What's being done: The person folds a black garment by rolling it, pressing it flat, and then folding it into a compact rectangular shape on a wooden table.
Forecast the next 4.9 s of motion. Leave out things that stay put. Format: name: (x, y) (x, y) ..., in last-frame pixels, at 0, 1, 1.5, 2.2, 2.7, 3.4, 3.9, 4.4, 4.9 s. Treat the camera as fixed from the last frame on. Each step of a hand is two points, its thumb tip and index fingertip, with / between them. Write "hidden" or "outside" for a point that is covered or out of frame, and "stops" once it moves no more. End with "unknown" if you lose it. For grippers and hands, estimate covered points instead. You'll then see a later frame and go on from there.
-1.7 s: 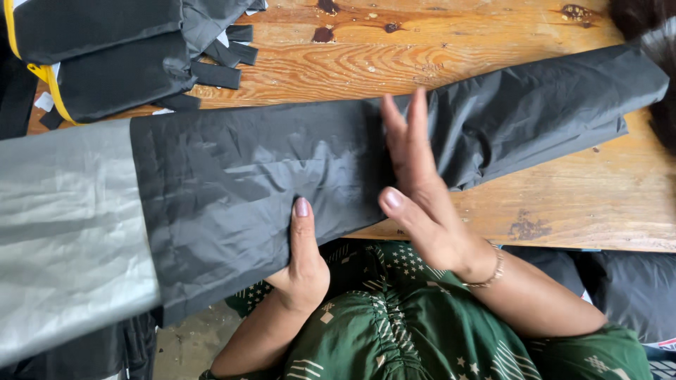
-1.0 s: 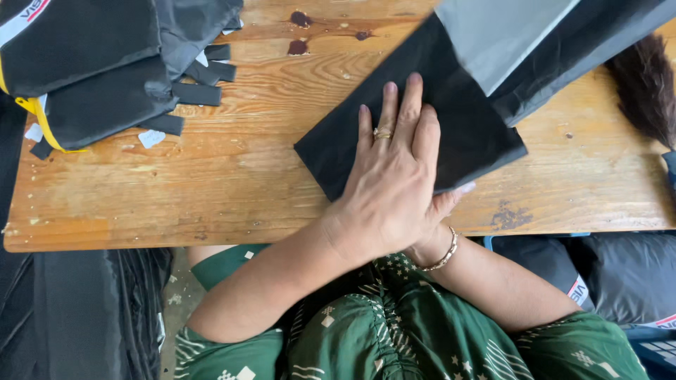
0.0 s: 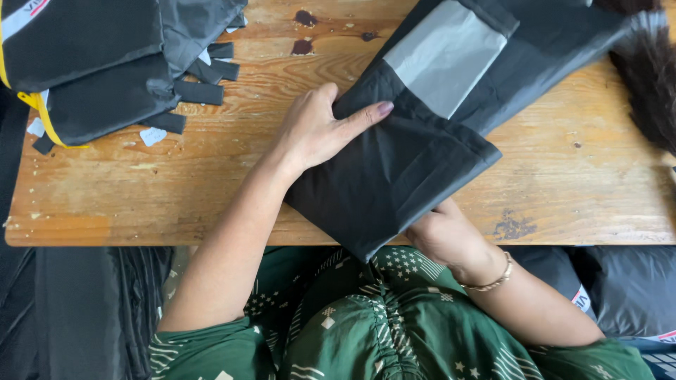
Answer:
black garment with silver reflective bands: (449, 106) (451, 96) (409, 94) (275, 127) (259, 126) (272, 134) (269, 136) (274, 128) (290, 123)
left hand: (388, 114)/(341, 127) (376, 84)/(359, 110) (309, 10)/(381, 24) (277, 161)/(268, 154) (263, 163)/(235, 150) (278, 186)/(265, 162) (301, 178)/(288, 165) (271, 157)/(241, 134) (327, 184)/(284, 142)
right hand: (407, 235)/(389, 201) (360, 206)/(371, 186) (403, 185)/(393, 123) (320, 235)/(313, 134) (350, 158)/(302, 111) (329, 162)/(309, 141) (336, 148)/(314, 141) (330, 155)/(318, 134) (309, 158)/(302, 145)

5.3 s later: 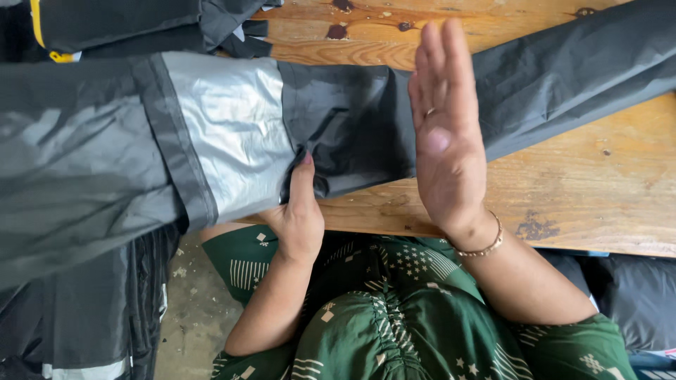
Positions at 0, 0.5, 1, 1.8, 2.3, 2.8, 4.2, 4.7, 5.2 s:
black garment with silver reflective bands: (317, 127) (489, 93) (514, 92) (502, 95) (500, 105) (462, 97) (422, 106) (435, 106) (433, 99)
left hand: (307, 163)/(309, 165) (398, 140)/(398, 113) (448, 128)/(482, 72) (405, 111)/(380, 103) (436, 116)/(398, 126) (415, 90)/(399, 110) (408, 89)/(355, 86) (406, 85)/(349, 72) (420, 54)/(365, 60)
right hand: (423, 137)/(453, 36) (385, 120)/(368, 97) (413, 126)/(406, 115) (430, 141)/(435, 145) (447, 159)/(462, 173) (393, 208)/(452, 148) (405, 188)/(415, 163) (351, 236)/(334, 204) (393, 182)/(375, 158)

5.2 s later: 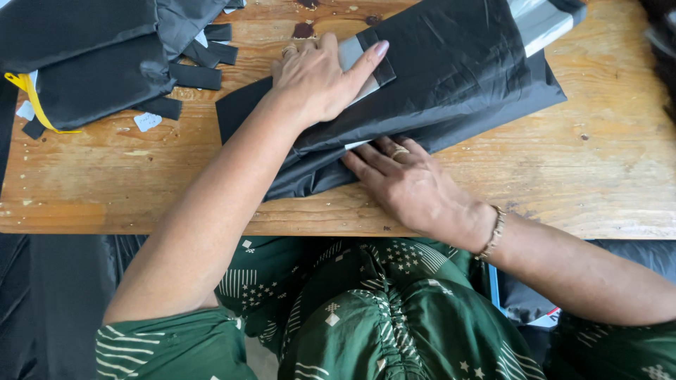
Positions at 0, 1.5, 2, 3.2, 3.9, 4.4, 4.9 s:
black garment with silver reflective bands: (401, 95) (403, 93) (409, 104) (418, 93) (417, 100) (418, 105) (427, 104)
left hand: (383, 50)/(332, 58) (365, 60)/(339, 79) (375, 73)/(339, 84) (367, 62)/(362, 62) (393, 162)/(401, 75) (405, 157)/(402, 71) (408, 174)/(410, 109)
right hand: (368, 183)/(348, 160) (378, 206)/(381, 203) (370, 212)/(379, 188) (444, 108)/(411, 90) (459, 103)/(428, 50) (442, 126)/(437, 137) (405, 168)/(446, 181)

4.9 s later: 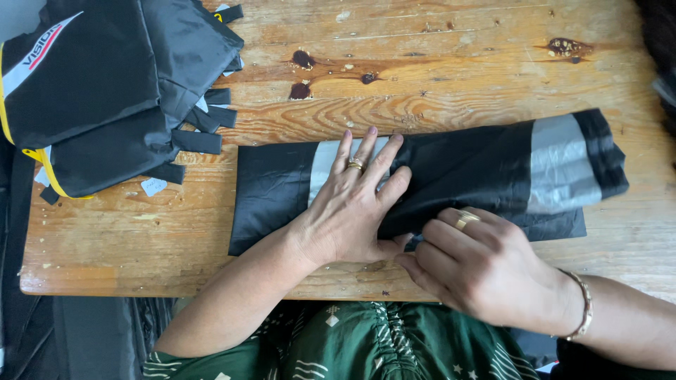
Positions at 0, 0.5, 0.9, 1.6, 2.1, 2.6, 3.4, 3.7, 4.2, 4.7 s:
black garment with silver reflective bands: (423, 185) (421, 181) (420, 182) (417, 184) (421, 177) (422, 174) (385, 190) (391, 193) (376, 193) (380, 192)
left hand: (406, 244)/(406, 181) (405, 245)/(412, 172) (404, 241)/(405, 165) (379, 192)/(401, 141) (414, 160)/(396, 130) (404, 165)/(392, 133) (412, 162)/(389, 140) (436, 183)/(430, 133) (430, 197)/(424, 140) (437, 203)/(437, 182)
right hand: (399, 263)/(440, 275) (397, 225)/(434, 141) (407, 194)/(421, 119) (417, 178)/(442, 115) (416, 177)/(445, 114) (392, 210)/(409, 142) (408, 166)/(424, 109) (443, 174)/(469, 108) (476, 182)/(504, 127) (494, 160)/(515, 92)

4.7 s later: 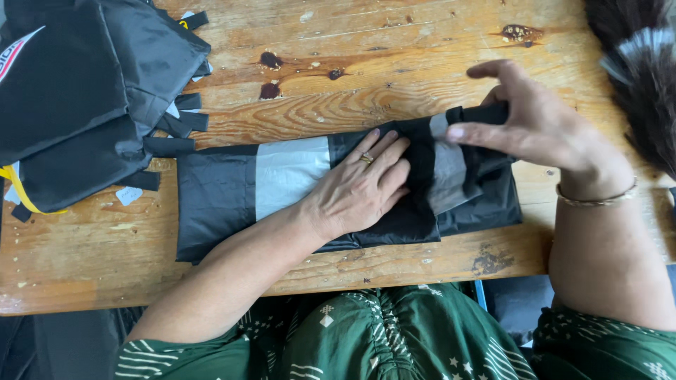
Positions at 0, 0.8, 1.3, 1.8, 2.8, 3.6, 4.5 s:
black garment with silver reflective bands: (354, 185) (345, 193) (337, 192) (328, 191) (280, 202) (285, 193) (297, 192)
left hand: (408, 191)/(406, 170) (411, 211)/(400, 169) (412, 218)/(402, 178) (409, 216)/(400, 198) (311, 204)/(350, 160) (325, 109)/(332, 118) (327, 130)/(332, 127)
right hand: (456, 144)/(472, 79) (465, 138)/(430, 151) (479, 181)/(438, 140) (442, 182)/(405, 156) (346, 223)/(321, 189) (315, 235)/(302, 175) (377, 198)/(358, 168)

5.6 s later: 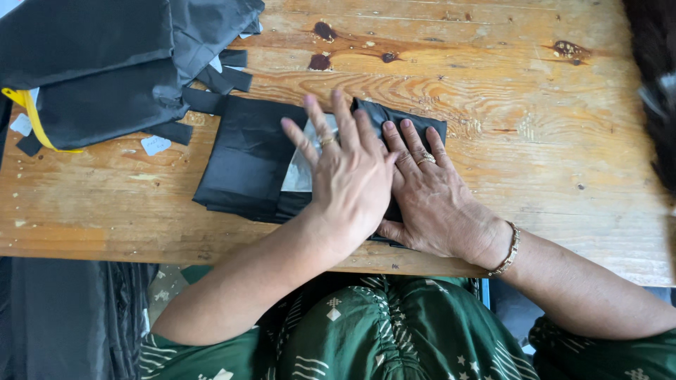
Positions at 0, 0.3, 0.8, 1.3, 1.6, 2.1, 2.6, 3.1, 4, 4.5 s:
black garment with silver reflective bands: (322, 167) (329, 169) (380, 175) (388, 172) (388, 172) (390, 174) (390, 174) (390, 177) (414, 160) (420, 166)
left hand: (399, 159)/(360, 112) (380, 172)/(357, 131) (412, 196)/(417, 155) (394, 241)/(378, 184) (388, 226)/(370, 199) (370, 203)/(367, 199) (376, 203)/(357, 207) (385, 212)/(361, 208) (394, 199)/(393, 150) (433, 214)/(419, 204)
right hand: (371, 232)/(373, 151) (373, 237)/(389, 158) (416, 194)/(415, 150) (415, 198)/(407, 162) (409, 201)/(417, 150) (389, 207)/(407, 165) (382, 180)/(419, 183) (373, 163)/(406, 156) (403, 104)/(442, 69) (412, 109)/(442, 75)

